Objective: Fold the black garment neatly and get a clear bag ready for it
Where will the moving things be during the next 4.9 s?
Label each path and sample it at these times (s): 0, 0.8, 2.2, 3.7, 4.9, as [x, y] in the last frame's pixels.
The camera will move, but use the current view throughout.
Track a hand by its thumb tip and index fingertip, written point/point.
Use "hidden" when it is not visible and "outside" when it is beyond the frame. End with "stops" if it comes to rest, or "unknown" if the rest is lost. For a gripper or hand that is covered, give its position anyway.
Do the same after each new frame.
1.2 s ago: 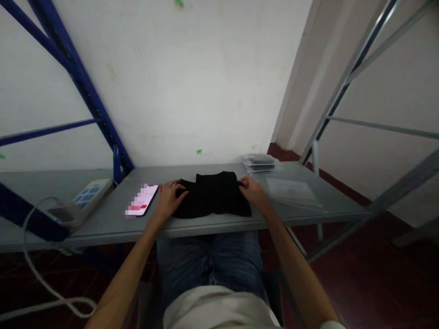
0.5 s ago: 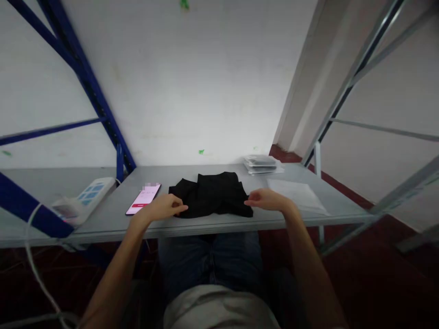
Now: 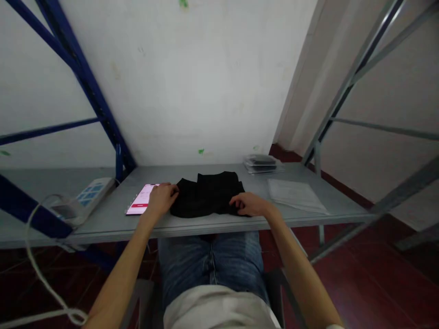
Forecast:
left hand: [177, 193]/[178, 192] [197, 200]/[188, 192] [191, 193]/[192, 186] [207, 184]/[206, 178] [204, 180]/[206, 172]
right hand: [241, 213]/[229, 208] [218, 205]/[218, 201] [230, 200]/[237, 203] [221, 184]/[224, 176] [223, 183]/[224, 174]

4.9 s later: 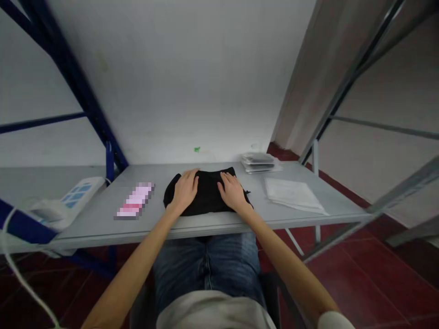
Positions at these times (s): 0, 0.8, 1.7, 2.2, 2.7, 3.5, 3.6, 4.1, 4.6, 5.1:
clear plastic bag with label: [259, 157] [259, 157] [255, 161] [223, 187] [223, 187] [208, 186] [208, 186] [205, 188] stops
left hand: [199, 180]/[202, 171] [200, 201]/[195, 187] [201, 199]/[203, 193] [200, 200]/[203, 193] [200, 200]/[204, 196] [189, 193]/[192, 192] [187, 192]/[190, 191] [189, 192]/[190, 191] [193, 197]/[197, 188] [196, 197]/[198, 186]
right hand: [220, 183]/[220, 174] [220, 203]/[227, 184] [254, 162]/[250, 158] [215, 201]/[208, 197] [207, 199]/[207, 199] [223, 184]/[223, 185] [229, 181]/[229, 182] [222, 186]/[218, 187] [213, 201]/[209, 189] [216, 195]/[209, 189]

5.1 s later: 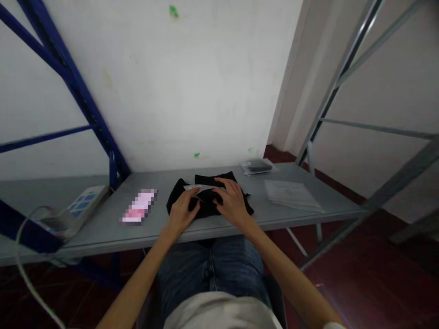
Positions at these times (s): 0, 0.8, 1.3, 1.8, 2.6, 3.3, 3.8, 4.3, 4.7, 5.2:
clear plastic bag with label: [204, 190] [183, 183] [189, 182] [189, 181] [205, 186] [204, 187] [204, 188] [210, 187] [230, 185] [278, 185]
left hand: [198, 201]/[199, 190] [169, 188]/[166, 189] [171, 188]/[169, 188] [172, 188]/[169, 188] [185, 191]/[187, 187] [204, 203]/[205, 198] [202, 204]/[205, 204] [203, 201]/[204, 201] stops
right hand: [217, 198]/[210, 193] [238, 185]/[230, 175] [230, 188]/[222, 183] [232, 183]/[230, 182] [226, 190]/[220, 187] [213, 198]/[204, 190] [206, 200]/[200, 199] [226, 188]/[222, 188] [252, 176]/[250, 179] [299, 181]/[298, 181]

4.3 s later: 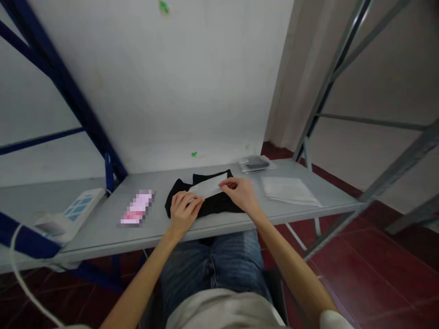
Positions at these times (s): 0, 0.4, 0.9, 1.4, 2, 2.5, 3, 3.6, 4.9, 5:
clear plastic bag with label: [208, 186] [227, 184] [276, 182] [281, 184] [288, 187] stops
right hand: [223, 187]/[219, 187] [249, 174]/[247, 177] [296, 177]/[295, 177] unknown

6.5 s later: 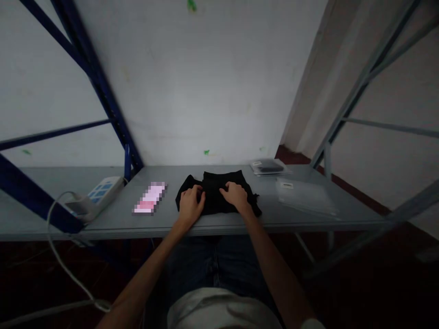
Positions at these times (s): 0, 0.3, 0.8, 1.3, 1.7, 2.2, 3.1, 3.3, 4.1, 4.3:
left hand: [204, 193]/[203, 190] [193, 186]/[193, 187] [183, 188]/[176, 181] [183, 184]/[181, 178] [189, 189]/[188, 185] [185, 204]/[188, 199] [188, 188]/[189, 187] [186, 175]/[185, 174] [203, 167]/[202, 165] [211, 175]/[213, 172]
right hand: [221, 189]/[225, 188] [213, 181]/[214, 176] [238, 184]/[241, 178] [249, 183]/[249, 182] [249, 185]/[250, 182] [260, 204]/[251, 201] [253, 194]/[249, 192] [252, 191]/[248, 190] [247, 170]/[245, 164] [237, 175]/[236, 167]

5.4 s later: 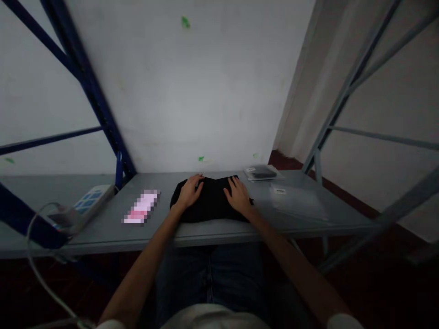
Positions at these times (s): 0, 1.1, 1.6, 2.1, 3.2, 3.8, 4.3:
clear plastic bag with label: [261, 171] [259, 171] [220, 195] [218, 194] [217, 193] [214, 192] [214, 191]
left hand: [203, 183]/[206, 179] [210, 206]/[211, 197] [207, 204]/[209, 195] [209, 207]/[214, 201] [201, 197]/[203, 196] [197, 195]/[200, 192] [194, 195]/[198, 194]
right hand: [226, 188]/[230, 179] [260, 173]/[256, 169] [226, 200]/[216, 192] [223, 202]/[215, 197] [236, 189]/[235, 190] [229, 194]/[228, 192] [235, 190]/[233, 190]

